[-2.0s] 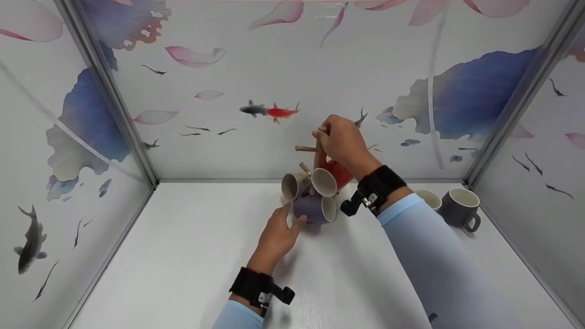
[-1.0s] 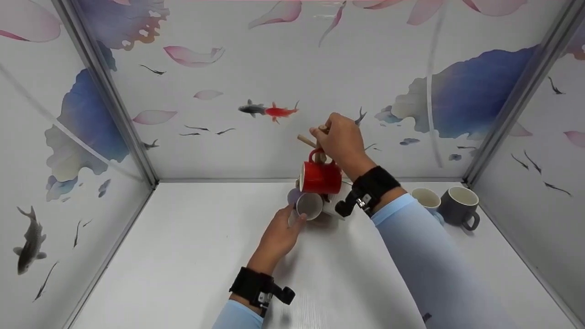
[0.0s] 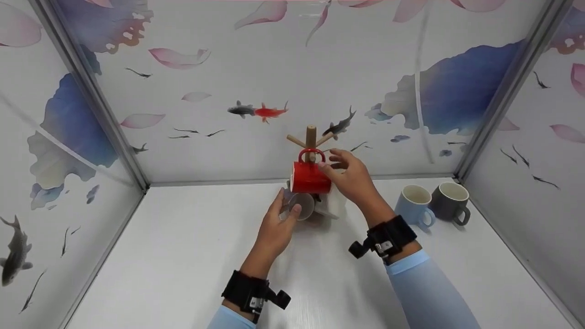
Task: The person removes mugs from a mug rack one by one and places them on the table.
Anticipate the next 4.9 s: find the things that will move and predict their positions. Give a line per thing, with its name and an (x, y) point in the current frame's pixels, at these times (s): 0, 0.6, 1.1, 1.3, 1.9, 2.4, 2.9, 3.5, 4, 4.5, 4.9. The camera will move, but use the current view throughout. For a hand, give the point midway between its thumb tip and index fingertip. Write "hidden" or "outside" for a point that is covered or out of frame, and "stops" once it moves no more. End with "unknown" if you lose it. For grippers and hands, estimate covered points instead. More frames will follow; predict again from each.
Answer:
red mug: (311, 177) (311, 176) (309, 175) (309, 176) (309, 177) (307, 185) (305, 192) (303, 197) (309, 203) (317, 214) (322, 221)
left hand: (297, 197) (304, 198) (302, 198) (302, 197) (298, 195) (298, 194) (303, 196) (306, 198) (313, 202) (322, 214) (326, 221)
right hand: (328, 159) (323, 175) (321, 177) (321, 177) (321, 180) (321, 188) (318, 199) (317, 203) (339, 191) (344, 203) (346, 220)

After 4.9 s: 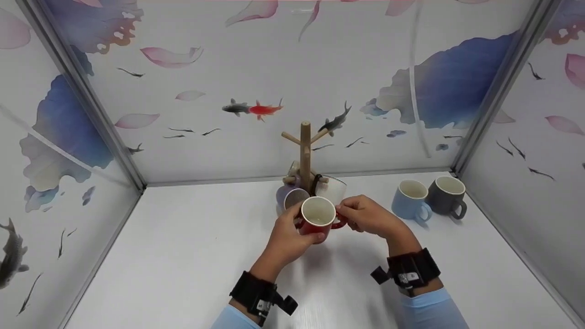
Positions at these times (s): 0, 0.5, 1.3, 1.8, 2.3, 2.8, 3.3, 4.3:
red mug: (318, 218) (323, 217) (366, 188) (377, 191) (377, 197) (376, 197) (364, 205) (364, 205)
left hand: (322, 218) (327, 216) (335, 225) (344, 236) (346, 240) (348, 246) (345, 242) (300, 205)
right hand: (342, 216) (353, 214) (389, 191) (391, 198) (389, 203) (384, 205) (391, 200) (375, 168)

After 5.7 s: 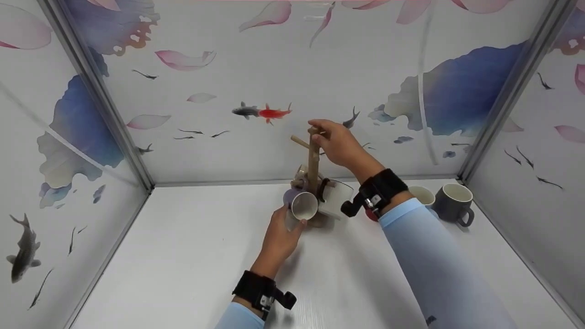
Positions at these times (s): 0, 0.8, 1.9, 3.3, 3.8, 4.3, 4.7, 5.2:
white mug with black rim: (335, 198) (334, 200) (316, 209) stops
purple mug: (301, 203) (299, 202) (295, 187) stops
beige mug: (302, 175) hidden (334, 185) stops
left hand: (300, 212) (301, 211) (305, 214) (313, 215) stops
right hand: (315, 132) (315, 133) (314, 135) (333, 139) (347, 178) (335, 199) stops

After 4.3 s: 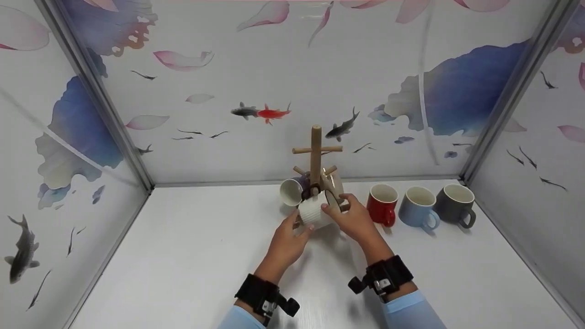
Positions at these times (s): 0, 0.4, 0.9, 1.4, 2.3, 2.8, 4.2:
white mug with black rim: (317, 209) (317, 210) (319, 210) (322, 207) (326, 218) (322, 222) (268, 193)
left hand: (309, 217) (310, 218) (311, 218) (312, 215) (307, 213) (312, 227) (265, 202)
right hand: (335, 200) (334, 200) (335, 198) (337, 197) (330, 208) (325, 216) (315, 218)

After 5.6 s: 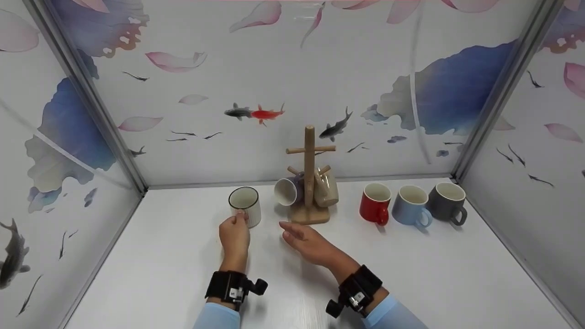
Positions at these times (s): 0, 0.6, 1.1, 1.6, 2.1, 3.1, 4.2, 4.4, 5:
purple mug: (289, 190) (289, 190) (289, 190) (289, 190) (289, 190) (289, 190) (288, 191) (288, 191) (296, 180)
beige mug: (325, 188) (325, 188) (325, 188) (325, 188) (325, 188) (325, 188) (324, 189) (325, 192) (323, 203)
left hand: (250, 216) (252, 220) (257, 211) (279, 206) (292, 207) (300, 205) stops
right hand: (286, 229) (288, 228) (295, 220) (316, 206) (322, 201) (323, 135) (309, 135) stops

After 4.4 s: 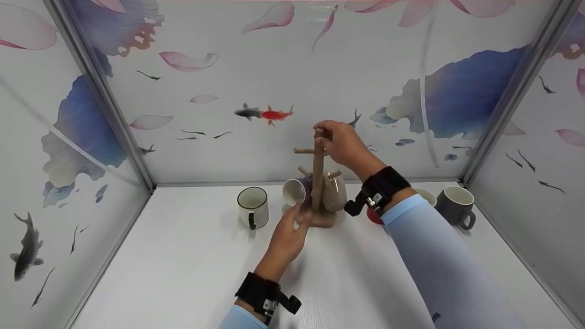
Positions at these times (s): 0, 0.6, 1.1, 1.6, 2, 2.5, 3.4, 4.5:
purple mug: (297, 191) (305, 180) (334, 189) stops
beige mug: (335, 193) (332, 204) (321, 212) stops
right hand: (319, 138) (318, 140) (319, 140) (321, 139) (323, 140) (346, 155) (337, 201) (333, 206)

